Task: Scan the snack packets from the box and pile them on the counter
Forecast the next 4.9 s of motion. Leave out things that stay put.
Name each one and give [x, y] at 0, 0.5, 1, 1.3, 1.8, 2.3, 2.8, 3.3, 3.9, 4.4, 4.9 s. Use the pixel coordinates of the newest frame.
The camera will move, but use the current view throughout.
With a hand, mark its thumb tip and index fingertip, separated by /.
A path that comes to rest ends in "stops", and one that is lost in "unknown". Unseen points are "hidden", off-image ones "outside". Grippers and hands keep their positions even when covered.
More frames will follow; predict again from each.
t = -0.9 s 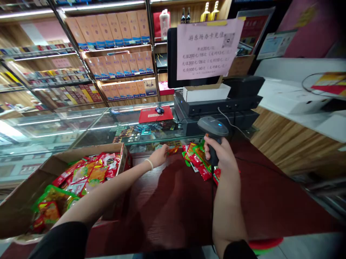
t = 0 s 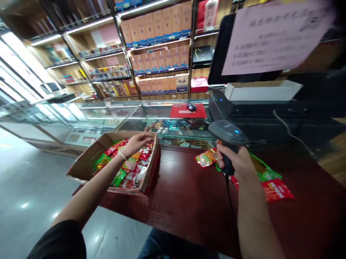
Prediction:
black handheld barcode scanner: [228, 138] [177, 145] [176, 147] [179, 146] [178, 147] [190, 142] [274, 137] [285, 138] [199, 144] [158, 151] [159, 156]
small red-edged orange snack packet: hidden [133, 157] [137, 154] [129, 145] [141, 140] [153, 138] [201, 156] [215, 167] stops
left hand: [152, 140]/[153, 137] [135, 155]/[132, 151] [136, 162]/[138, 152] [129, 143]/[131, 141] [139, 137]/[142, 135] [152, 136]/[153, 134] [206, 151]/[204, 150] [212, 153]/[214, 151] [153, 141]/[153, 137] [124, 149]/[126, 145] [128, 149]/[129, 148]
right hand: [216, 145]/[216, 145] [169, 153]/[172, 154] [168, 155]/[172, 157] [170, 155]/[176, 158] [173, 156]/[179, 155] [183, 151]/[189, 152] [259, 142]/[259, 144] [271, 142]/[269, 146] [190, 153]/[191, 154] [150, 160]/[157, 161] [151, 165]/[158, 166]

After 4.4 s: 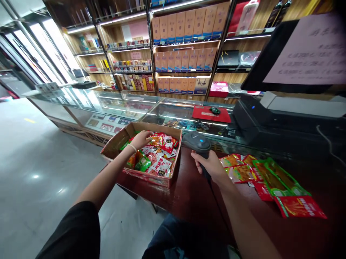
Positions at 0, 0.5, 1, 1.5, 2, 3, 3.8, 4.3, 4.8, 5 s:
black handheld barcode scanner: [198, 145] [196, 150] [219, 162] [266, 194] [337, 240] [228, 167] [202, 159] [211, 158] [220, 163] [224, 165]
small red-edged orange snack packet: hidden hidden [183, 145] [226, 166] [254, 186] [251, 188] stops
long white snack packet: hidden hidden hidden hidden hidden hidden [166, 150] [155, 135] [173, 136] [175, 131]
left hand: [152, 140]/[153, 136] [155, 140]/[155, 139] [182, 147]/[181, 147] [221, 168]/[218, 169] [248, 186]/[249, 174] [169, 150]/[170, 146] [158, 154]/[159, 153] [157, 135]/[157, 137] [170, 124]/[183, 130] [176, 130]/[180, 131]
right hand: [191, 153]/[194, 155] [189, 157]/[193, 160] [211, 170]/[217, 167] [257, 201]/[263, 202] [320, 237]/[323, 248] [219, 174]/[227, 183] [195, 165]/[202, 169] [203, 166]/[209, 171] [213, 170]/[218, 174] [217, 172]/[223, 177]

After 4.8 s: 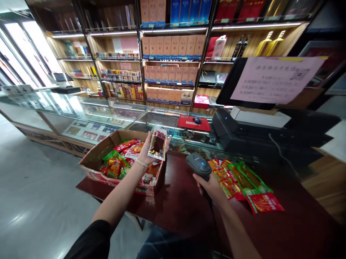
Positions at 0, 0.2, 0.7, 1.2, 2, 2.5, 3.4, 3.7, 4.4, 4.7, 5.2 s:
black handheld barcode scanner: [199, 167] [203, 168] [195, 169] [225, 178] [310, 218] [273, 194] [170, 151] [171, 153] [189, 158] [195, 166] [211, 173]
long white snack packet: [158, 143] [159, 139] [158, 137] [181, 146] [235, 182] [231, 183] stops
red and yellow snack packet: hidden hidden hidden hidden hidden hidden hidden hidden [150, 135] [163, 139] [179, 141]
left hand: [154, 132]/[167, 138] [161, 138]/[164, 138] [162, 139]/[159, 139] [182, 149]/[181, 142] [231, 192]/[235, 181] [216, 165]/[218, 161] [143, 152]/[146, 147] [143, 155]/[143, 154] [152, 139]/[150, 138] [165, 143]/[163, 140] [181, 147]/[178, 143]
right hand: [193, 174]/[198, 178] [196, 175]/[202, 180] [190, 178]/[192, 173] [219, 184]/[221, 183] [295, 217]/[297, 224] [259, 195]/[262, 205] [164, 158]/[167, 160] [166, 159]/[168, 161] [182, 165]/[186, 164] [191, 174]/[195, 162] [207, 183]/[210, 175]

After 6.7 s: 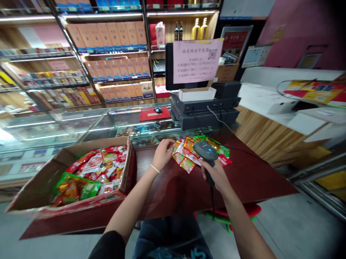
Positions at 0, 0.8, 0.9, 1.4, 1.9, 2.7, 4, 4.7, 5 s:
black handheld barcode scanner: [206, 154] [130, 152] [127, 153] [126, 153] [137, 151] [148, 154] [242, 163] [200, 153] [164, 152]
long white snack packet: hidden hidden hidden [101, 160] [88, 147] [111, 143] [201, 144] [206, 146] [206, 146]
left hand: [172, 147]/[175, 144] [85, 165]/[85, 161] [88, 163]/[89, 159] [97, 169]/[99, 168] [74, 157]/[77, 155] [118, 148]/[114, 151] [202, 149]/[202, 150] [169, 148]/[171, 142] [127, 156]/[127, 150]
right hand: [198, 159]/[203, 166] [124, 161]/[133, 162] [120, 161]/[131, 162] [120, 161]/[128, 162] [131, 161]/[139, 161] [144, 164]/[149, 159] [235, 165]/[238, 171] [192, 159]/[198, 169] [158, 159]/[166, 165]

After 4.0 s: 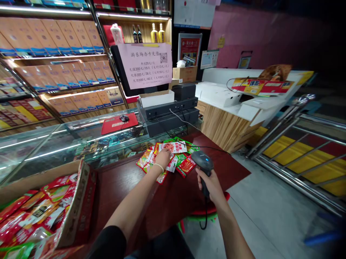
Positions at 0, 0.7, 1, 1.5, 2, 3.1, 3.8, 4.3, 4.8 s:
black handheld barcode scanner: [202, 164] [159, 166] [118, 176] [48, 202] [28, 212] [104, 174] [143, 167] [147, 170] [152, 174]
red and yellow snack packet: hidden hidden hidden hidden outside outside [104, 184] [109, 185] [111, 180]
left hand: [171, 154]/[172, 155] [125, 169]/[127, 161] [64, 195]/[64, 188] outside outside [39, 203]/[45, 193] [116, 183]/[122, 177] [113, 188]/[121, 181] [120, 178]/[121, 175]
right hand: [196, 168]/[201, 172] [152, 175]/[161, 183] [110, 188]/[123, 191] [33, 222]/[56, 213] [13, 234]/[36, 224] [94, 189]/[104, 184] [137, 175]/[142, 175] [141, 178]/[147, 180] [145, 183]/[152, 184]

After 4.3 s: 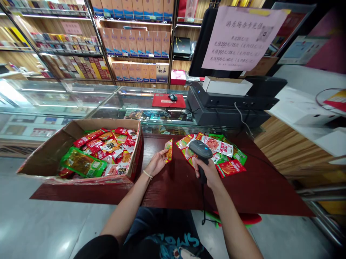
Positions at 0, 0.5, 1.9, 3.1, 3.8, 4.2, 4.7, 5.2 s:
black handheld barcode scanner: [200, 153] [203, 159] [278, 188] [159, 140] [118, 141] [120, 140] [137, 149] [166, 151]
red and yellow snack packet: [169, 150] [168, 147] [237, 161] [229, 160] stops
green snack packet: [83, 163] [83, 163] [83, 163] [83, 163] [90, 166] [63, 141] [79, 129] [117, 123]
left hand: [163, 154]/[167, 151] [168, 148]/[166, 146] [235, 170]/[235, 163] [103, 138]/[103, 129] [80, 169]/[89, 153] [73, 144]/[76, 144] [86, 131]/[89, 131] [120, 126]/[122, 126]
right hand: [195, 158]/[196, 162] [196, 164]/[198, 167] [266, 187]/[266, 196] [151, 147]/[153, 148] [110, 149]/[118, 150] [112, 148]/[121, 149] [132, 160]/[137, 146] [161, 161]/[165, 156]

